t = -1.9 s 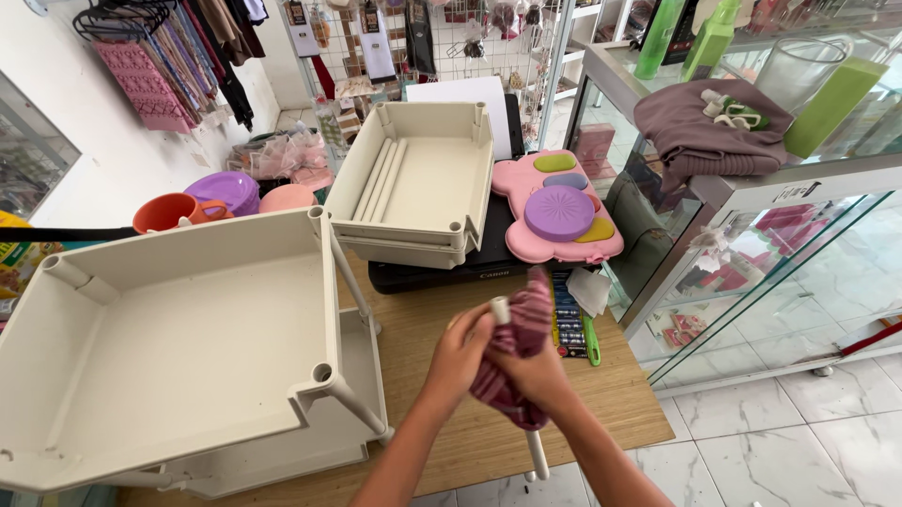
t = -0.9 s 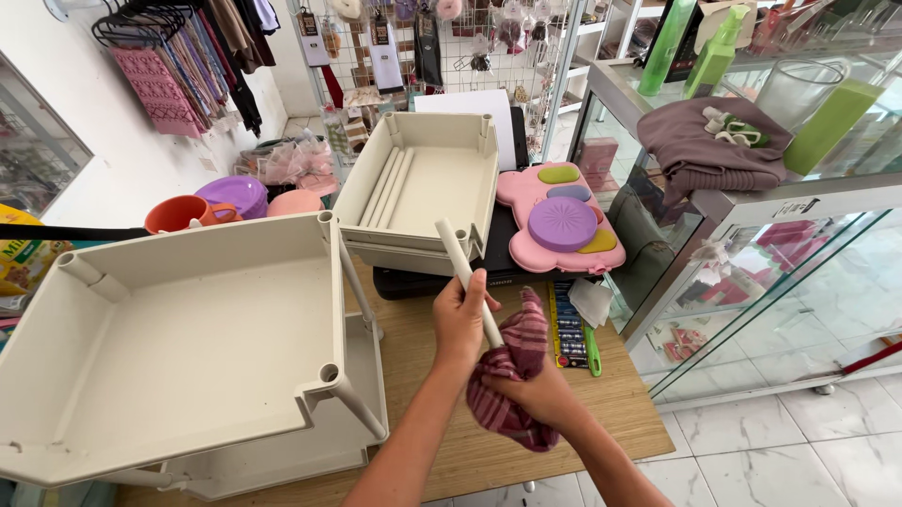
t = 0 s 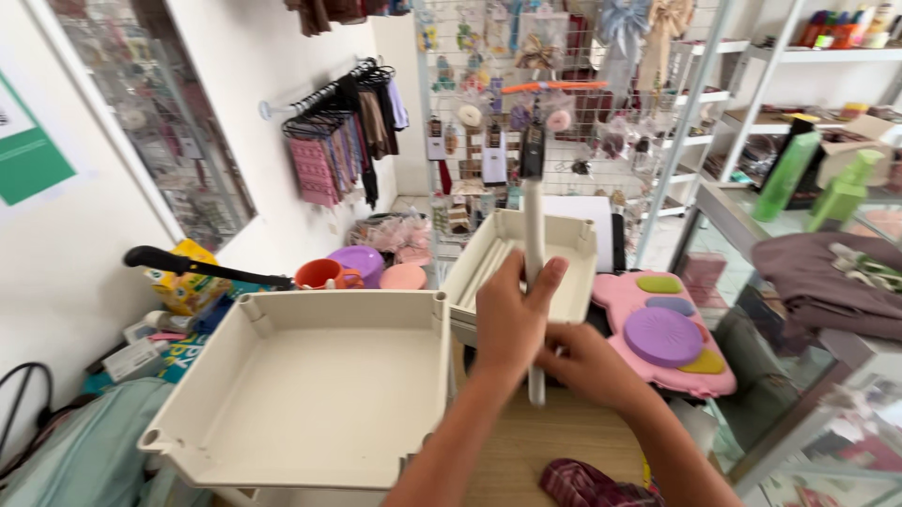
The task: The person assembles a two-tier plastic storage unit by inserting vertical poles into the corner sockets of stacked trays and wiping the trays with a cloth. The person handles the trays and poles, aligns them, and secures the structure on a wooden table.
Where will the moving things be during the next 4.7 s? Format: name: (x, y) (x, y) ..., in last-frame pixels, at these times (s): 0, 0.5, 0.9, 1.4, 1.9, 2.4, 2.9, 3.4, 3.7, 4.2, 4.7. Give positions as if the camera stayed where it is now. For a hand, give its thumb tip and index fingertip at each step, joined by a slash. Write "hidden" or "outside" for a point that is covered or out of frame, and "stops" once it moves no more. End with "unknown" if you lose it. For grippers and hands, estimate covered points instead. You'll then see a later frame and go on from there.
cream plastic pole: (536, 293) (478, 208) (463, 203) (456, 197) (428, 199) (430, 204) (431, 211) stops
cream plastic pole: (495, 267) (495, 267) (495, 267) (495, 267) (495, 267) (495, 267) (495, 267) (495, 267) (489, 263) (514, 248) (576, 294)
left hand: (563, 264)/(534, 287) (422, 292)/(425, 271) (425, 308)/(427, 280) (426, 307)/(423, 280) (424, 306)/(419, 279) (426, 310)/(419, 281) (429, 312)/(423, 285) (430, 312)/(424, 284) (429, 310)/(424, 283) (421, 292)/(415, 270) (569, 380)/(547, 335)
right hand: (530, 351)/(526, 348) (462, 232)/(459, 238) (450, 230)/(451, 229) (446, 229)/(447, 235) (422, 246)/(435, 253) (423, 254)/(436, 257) (480, 260)/(479, 261) (479, 308)/(476, 300) (482, 310)/(485, 309) (505, 279)/(514, 254) (546, 400)/(544, 356)

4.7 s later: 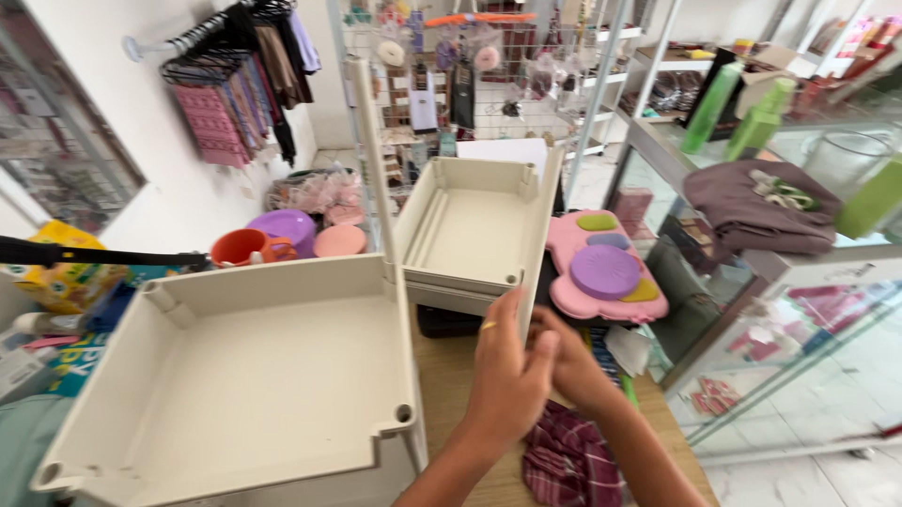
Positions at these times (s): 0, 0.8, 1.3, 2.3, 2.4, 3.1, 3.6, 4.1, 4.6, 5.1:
cream plastic pole: (540, 246) (543, 413) (539, 397) (587, 418) (559, 416) (605, 421) (596, 420) (609, 416) (606, 385) (597, 369)
maroon plaid cloth: (569, 458) (590, 451) (579, 415) (637, 356) (649, 364) (586, 399) (585, 389) (585, 396) (574, 395) (569, 428)
left hand: (547, 336)/(519, 293) (517, 441)/(520, 445) (504, 433)/(511, 443) (534, 455)/(531, 472) (514, 447)/(517, 466) (556, 454)/(546, 461) (553, 449)/(543, 459) (539, 385)/(534, 385) (554, 302)/(541, 304) (538, 295)/(566, 307)
right hand: (519, 356)/(513, 312) (553, 492)/(563, 434) (598, 404)/(579, 400) (634, 337)/(634, 336) (660, 339)/(644, 321) (585, 369)/(586, 360) (588, 364)/(583, 360) (561, 393)/(563, 383) (546, 401)/(545, 383) (546, 414)/(539, 389)

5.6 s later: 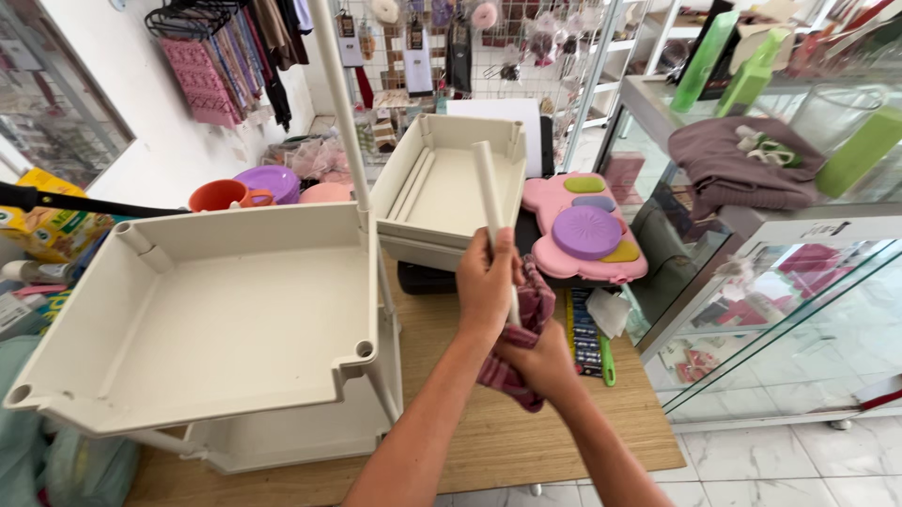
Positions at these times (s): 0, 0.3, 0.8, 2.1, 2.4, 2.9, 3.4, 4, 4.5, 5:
cream plastic pole: (498, 239) (494, 246) (475, 221) (384, 213) (393, 210) (409, 215) (388, 248) (399, 256) (394, 260) (332, 251)
maroon plaid cloth: (519, 335) (531, 339) (541, 406) (534, 411) stops
left hand: (505, 230)/(514, 248) (502, 225)/(510, 244) (478, 190)/(486, 205) (338, 193)/(361, 210) (350, 195)/(372, 212) (361, 203)/(382, 217) (313, 241)/(347, 267) (333, 248)/(364, 263) (329, 256)/(363, 274) (235, 136)/(298, 141)
right hand: (494, 345)/(499, 328) (505, 342)/(515, 324) (528, 404)/(555, 372) (358, 318)/(353, 299) (361, 319)/(358, 297) (368, 320)/(367, 305) (363, 341)/(367, 320) (365, 345)/(372, 327) (360, 348)/(365, 317) (372, 235)/(380, 173)

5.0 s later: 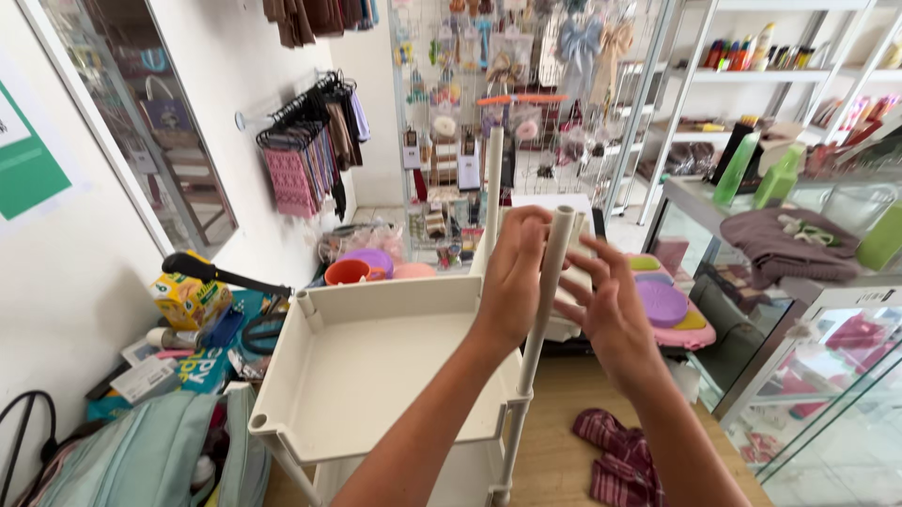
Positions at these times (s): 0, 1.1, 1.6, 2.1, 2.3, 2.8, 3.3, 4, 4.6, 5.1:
maroon plaid cloth: (616, 458) (616, 458) (616, 458) (616, 458) (616, 458) (640, 473) (571, 309) (488, 309) (502, 349) (502, 340)
left hand: (532, 224)/(555, 227) (548, 216)/(578, 241) (539, 208)/(561, 234) (734, 336)/(717, 295) (728, 370)/(717, 347) (681, 399)/(669, 379) (486, 332)/(487, 322) (470, 373)/(463, 350) (477, 377)/(465, 354) (478, 372)/(465, 347)
right hand: (612, 286)/(586, 248) (575, 225)/(546, 222) (570, 221)/(540, 229) (620, 304)/(604, 285) (621, 389)/(607, 370) (648, 501)/(623, 455) (578, 309)/(567, 288) (504, 342)/(494, 328) (544, 379)/(511, 349) (542, 372)/(510, 343)

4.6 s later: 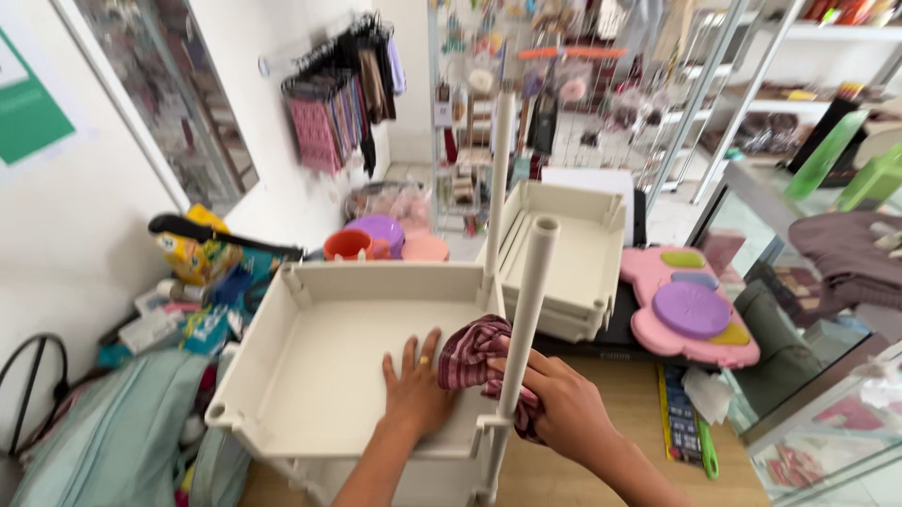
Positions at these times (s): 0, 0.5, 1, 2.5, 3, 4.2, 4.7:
maroon plaid cloth: (483, 363) (481, 365) (464, 339) (212, 445) (255, 429) (387, 487) (390, 461)
left hand: (459, 383)/(452, 353) (461, 378)/(452, 346) (455, 377)/(452, 348) (247, 357)/(238, 334) (227, 367)/(228, 335) (228, 364)/(233, 340) (187, 432)/(218, 377)
right hand: (528, 402)/(496, 364) (528, 394)/(496, 356) (500, 349)/(484, 313) (346, 398)/(316, 359) (334, 449)/(301, 412) (435, 418)/(444, 414) (406, 430)/(431, 401)

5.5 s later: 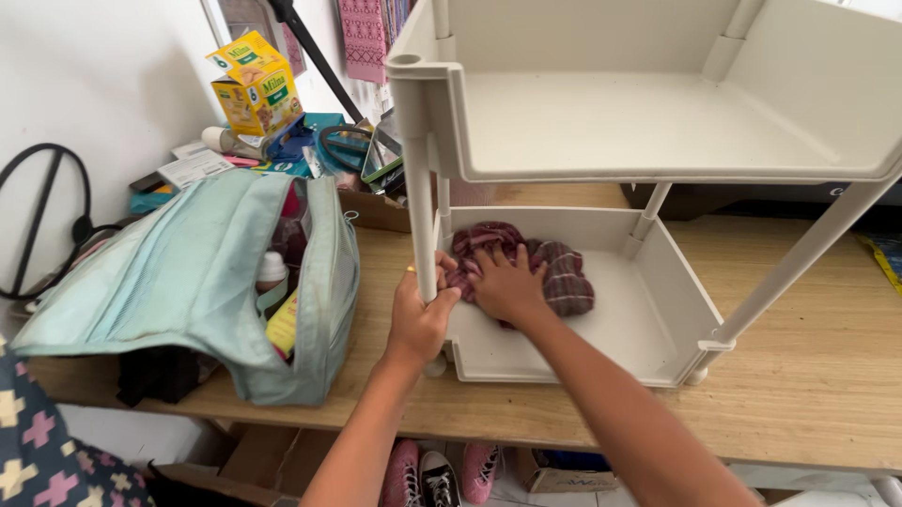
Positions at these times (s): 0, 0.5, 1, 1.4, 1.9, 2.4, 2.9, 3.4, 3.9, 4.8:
maroon plaid cloth: (521, 270) (527, 312) (572, 344) (540, 337) (615, 381) (503, 429) (578, 355) (552, 289) (583, 328) (528, 391)
left hand: (457, 288)/(451, 268) (454, 278)/(455, 282) (449, 285)/(452, 283) (449, 286)/(451, 287) (453, 289)/(450, 290) (463, 285)/(455, 287) (461, 299)/(452, 275) (443, 293)/(446, 278) (441, 292)/(446, 282) (435, 298)/(438, 290)
right hand: (470, 276)/(480, 249) (473, 339)/(464, 325) (524, 368)/(540, 366) (476, 355)/(468, 345) (553, 372)/(543, 363) (436, 434)/(421, 401) (544, 340)/(532, 315) (505, 285)/(502, 262) (526, 324)/(540, 306) (474, 400)/(501, 382)

